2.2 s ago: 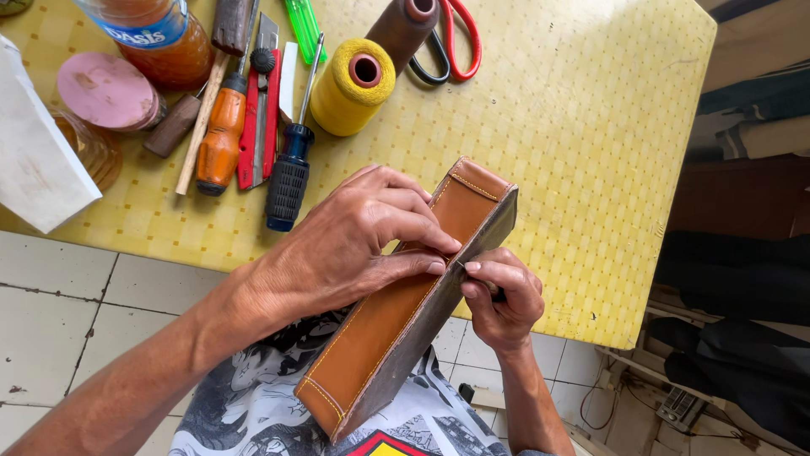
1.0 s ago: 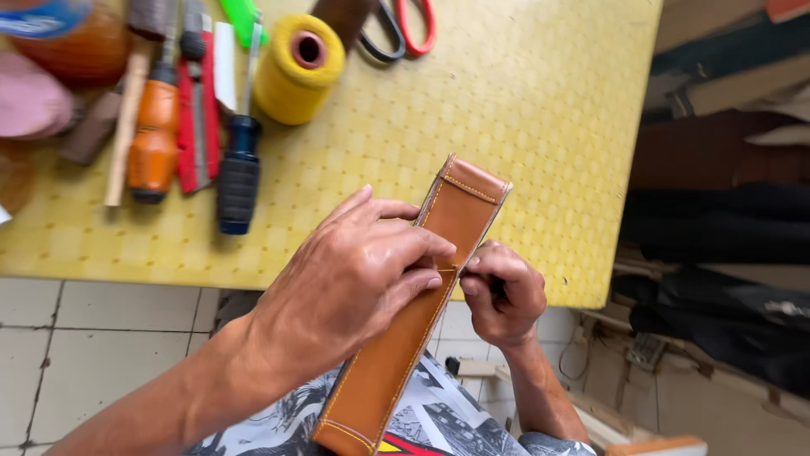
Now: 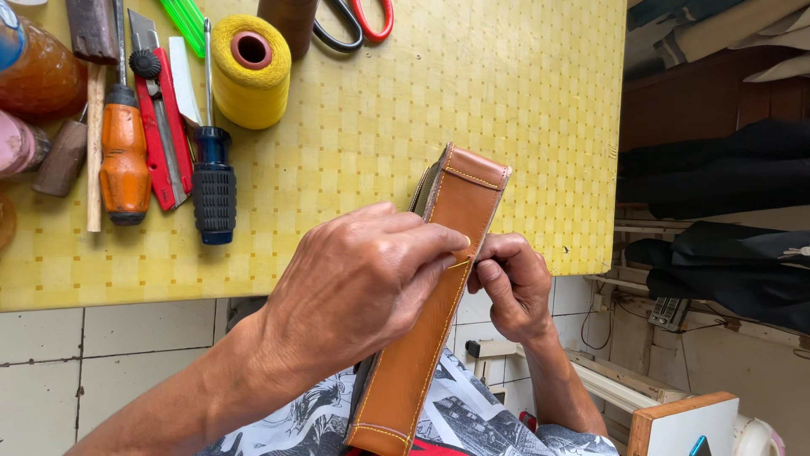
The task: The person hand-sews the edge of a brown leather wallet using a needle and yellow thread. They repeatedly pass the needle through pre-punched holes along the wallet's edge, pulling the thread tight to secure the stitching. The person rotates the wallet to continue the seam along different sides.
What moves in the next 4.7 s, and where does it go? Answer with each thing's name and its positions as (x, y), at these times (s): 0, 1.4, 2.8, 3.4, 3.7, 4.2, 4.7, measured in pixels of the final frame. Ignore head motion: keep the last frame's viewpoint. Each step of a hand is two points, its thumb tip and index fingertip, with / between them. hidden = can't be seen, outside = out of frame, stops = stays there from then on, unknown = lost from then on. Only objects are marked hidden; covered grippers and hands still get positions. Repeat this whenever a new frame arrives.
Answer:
brown leather monogram wallet: (428, 301) (451, 303) (486, 308) (392, 276) (383, 259) (421, 262) (421, 264)
sewing awl needle with brown handle: (487, 263) (508, 286) (556, 270) (480, 224) (429, 198) (453, 215) (477, 242)
yellow sewing thread: (459, 261) (515, 259) (542, 302) (433, 222) (380, 194) (392, 219) (388, 234)
left hand: (445, 256)/(454, 244) (469, 277)/(447, 288) (551, 320)/(531, 318) (362, 222)/(382, 202) (318, 202)/(332, 193) (337, 222)/(350, 214) (323, 234)/(332, 224)
right hand: (488, 264)/(480, 263) (539, 255)/(510, 273) (558, 269)/(531, 282) (491, 225)/(474, 234) (432, 194)/(417, 200) (439, 203)/(431, 203) (460, 242)/(464, 237)

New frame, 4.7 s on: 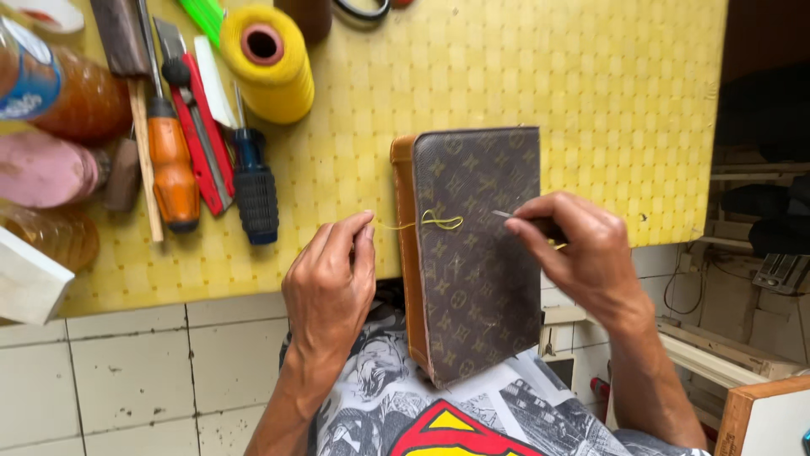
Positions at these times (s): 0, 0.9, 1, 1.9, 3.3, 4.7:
sewing awl needle with brown handle: (532, 224) (460, 228) (462, 227) (470, 231) (465, 233) (471, 225)
left hand: (364, 228)/(372, 216) (412, 231)/(409, 225) stops
right hand: (512, 224)/(517, 219) (450, 214)/(453, 220) (453, 217)/(457, 221) (447, 226)/(450, 227) (450, 227)/(452, 228) (466, 216)/(464, 217)

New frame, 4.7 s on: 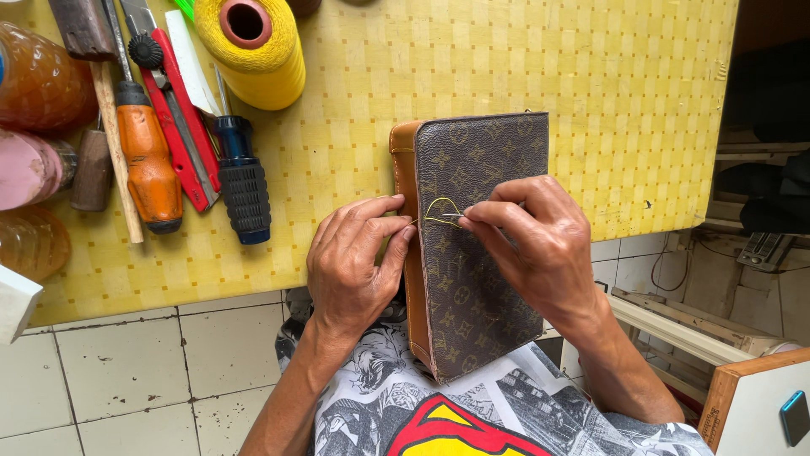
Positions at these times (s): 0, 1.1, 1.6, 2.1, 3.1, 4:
brown leather monogram wallet: (472, 241) (471, 242) (480, 248) (491, 266) (479, 257) (472, 264)
sewing awl needle with brown handle: (478, 222) (477, 235) (636, 215) (674, 231) (481, 229) (483, 223)
yellow sewing thread: (439, 212) (436, 216) (441, 216) (429, 233) (426, 228) (394, 214)
left hand: (413, 224)/(410, 223) (413, 222)/(411, 221) (376, 220)/(377, 221) (354, 236)/(369, 255) (374, 219)/(383, 230) (381, 214)/(367, 246)
right hand: (473, 212)/(472, 214) (452, 227)/(455, 225) (683, 178)/(684, 182) (671, 210)/(669, 195) (460, 241)/(457, 219) (445, 219)/(440, 219)

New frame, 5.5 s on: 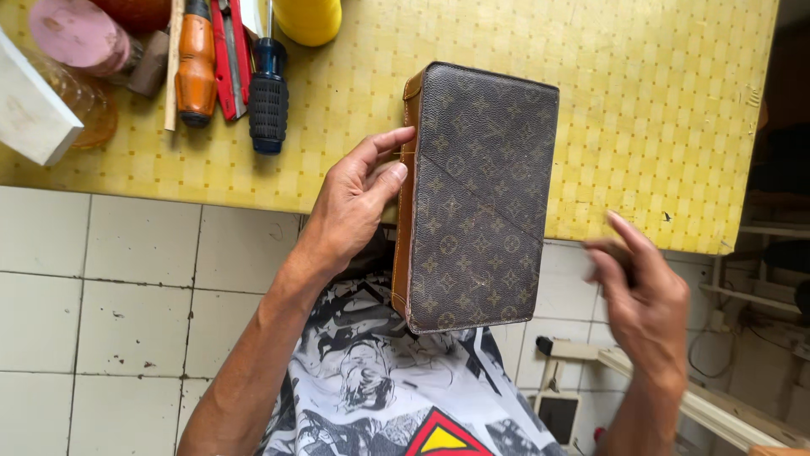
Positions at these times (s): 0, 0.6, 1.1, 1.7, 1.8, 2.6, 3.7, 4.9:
brown leather monogram wallet: (476, 199) (452, 176) (449, 175) (522, 192) (542, 197) (527, 204) (494, 187) (436, 154)
sewing awl needle with brown handle: (613, 253) (447, 156) (444, 156) (587, 189) (613, 196) (633, 183) (594, 174) (484, 140)
yellow sewing thread: (406, 153) (401, 150) (403, 151) (538, 143) (561, 143) (555, 145) (516, 128) (398, 106)
left hand: (402, 169)/(414, 131) (407, 165)/(414, 128) (408, 165)/(415, 129) (550, 179)/(544, 111) (580, 174)/(578, 117) (567, 160)/(585, 130) (521, 147)/(544, 119) (407, 122)/(421, 105)
right hand: (596, 262)/(612, 221) (453, 177)/(437, 150) (456, 176)/(435, 150) (594, 205)/(584, 179) (616, 211)/(608, 185) (600, 188)/(605, 185) (560, 178)/(563, 174) (450, 142)/(448, 134)

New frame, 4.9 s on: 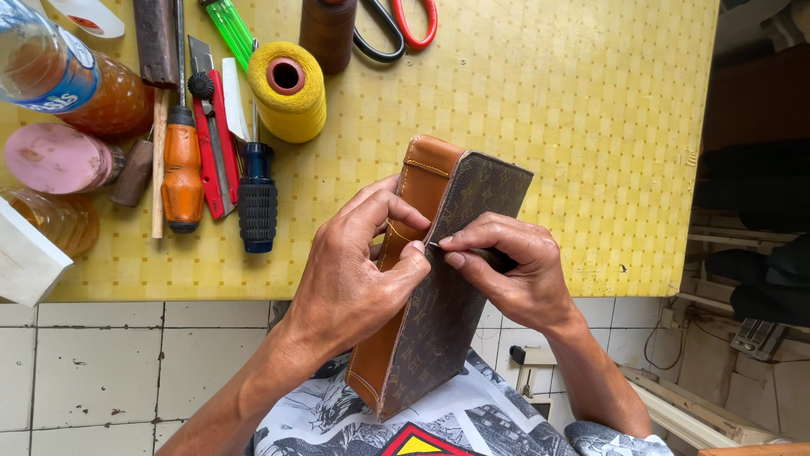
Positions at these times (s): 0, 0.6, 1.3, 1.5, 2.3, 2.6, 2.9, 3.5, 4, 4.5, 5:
brown leather monogram wallet: (437, 272) (429, 277) (424, 279) (427, 284) (522, 326) (516, 320) (511, 318) (548, 317) stops
sewing awl needle with brown handle: (478, 255) (471, 260) (472, 267) (485, 277) (603, 317) (601, 309) (604, 312) (632, 294) (638, 292) (638, 285) (637, 281)
yellow sewing thread: (401, 233) (392, 240) (392, 250) (416, 251) (510, 257) (508, 245) (508, 247) (584, 281) (620, 288) (656, 274) (630, 272)
left hand: (410, 248)/(423, 232) (398, 255)/(408, 237) (400, 268)/(414, 250) (408, 275)/(427, 259) (561, 307)/(564, 296) (553, 301)/(561, 292) (548, 301)/(553, 298) (582, 297)/(568, 284) (586, 306)/(567, 316) (633, 258)/(601, 280) (573, 278)/(549, 287)
right hand: (448, 254)/(446, 247) (442, 255)/(438, 253) (444, 265)/(444, 262) (453, 273)/(454, 270) (579, 319)/(587, 311) (574, 310)/(582, 303) (569, 309)/(580, 306) (607, 298)/(619, 290) (603, 295)/(616, 288) (598, 287)/(611, 279) (598, 285)/(610, 276)

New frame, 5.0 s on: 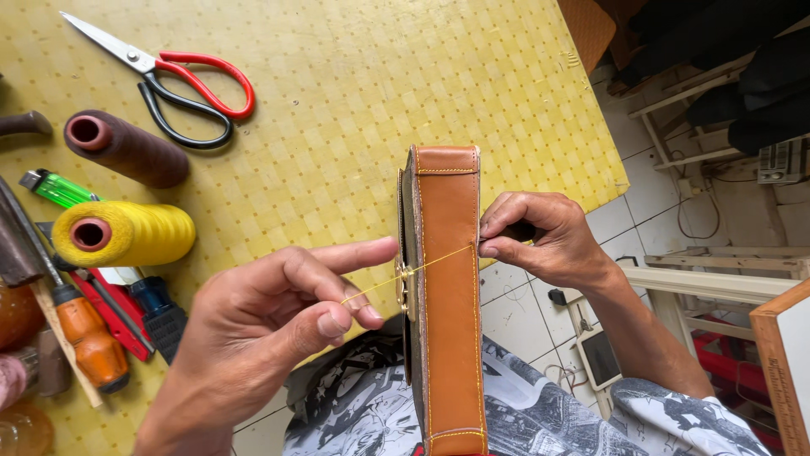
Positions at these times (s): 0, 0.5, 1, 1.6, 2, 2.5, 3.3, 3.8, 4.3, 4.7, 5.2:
brown leather monogram wallet: (447, 304) (440, 306) (439, 304) (464, 296) (461, 299) (444, 291) (340, 294) (334, 293) (338, 289) (336, 291) (328, 293)
sewing awl needle with brown handle: (514, 231) (507, 233) (495, 241) (520, 245) (513, 249) (501, 216) (390, 213) (448, 274) (414, 295) (552, 253) hidden
yellow sewing thread: (411, 271) (448, 259) (449, 256) (487, 247) (481, 248) (478, 232) (326, 230) (308, 268) (311, 271) (309, 269) (303, 270)
left hand: (345, 312)/(339, 326) (440, 256)/(440, 242) (443, 270)/(441, 253) (475, 256)/(474, 249) (475, 253)/(467, 248) (446, 245)/(448, 240) (255, 266)/(263, 252) (254, 276)/(257, 260) (257, 272)/(259, 258) (245, 277)/(248, 265) (250, 277)/(250, 266)
right hand: (482, 252)/(490, 238) (468, 252)/(477, 240) (467, 249)/(472, 246) (500, 250)/(499, 246) (493, 250)/(488, 243) (515, 198)/(494, 217) (387, 207)/(380, 218) (453, 258)/(448, 229) (412, 282)/(409, 256) (597, 217)/(537, 220) (573, 378)/(563, 346)

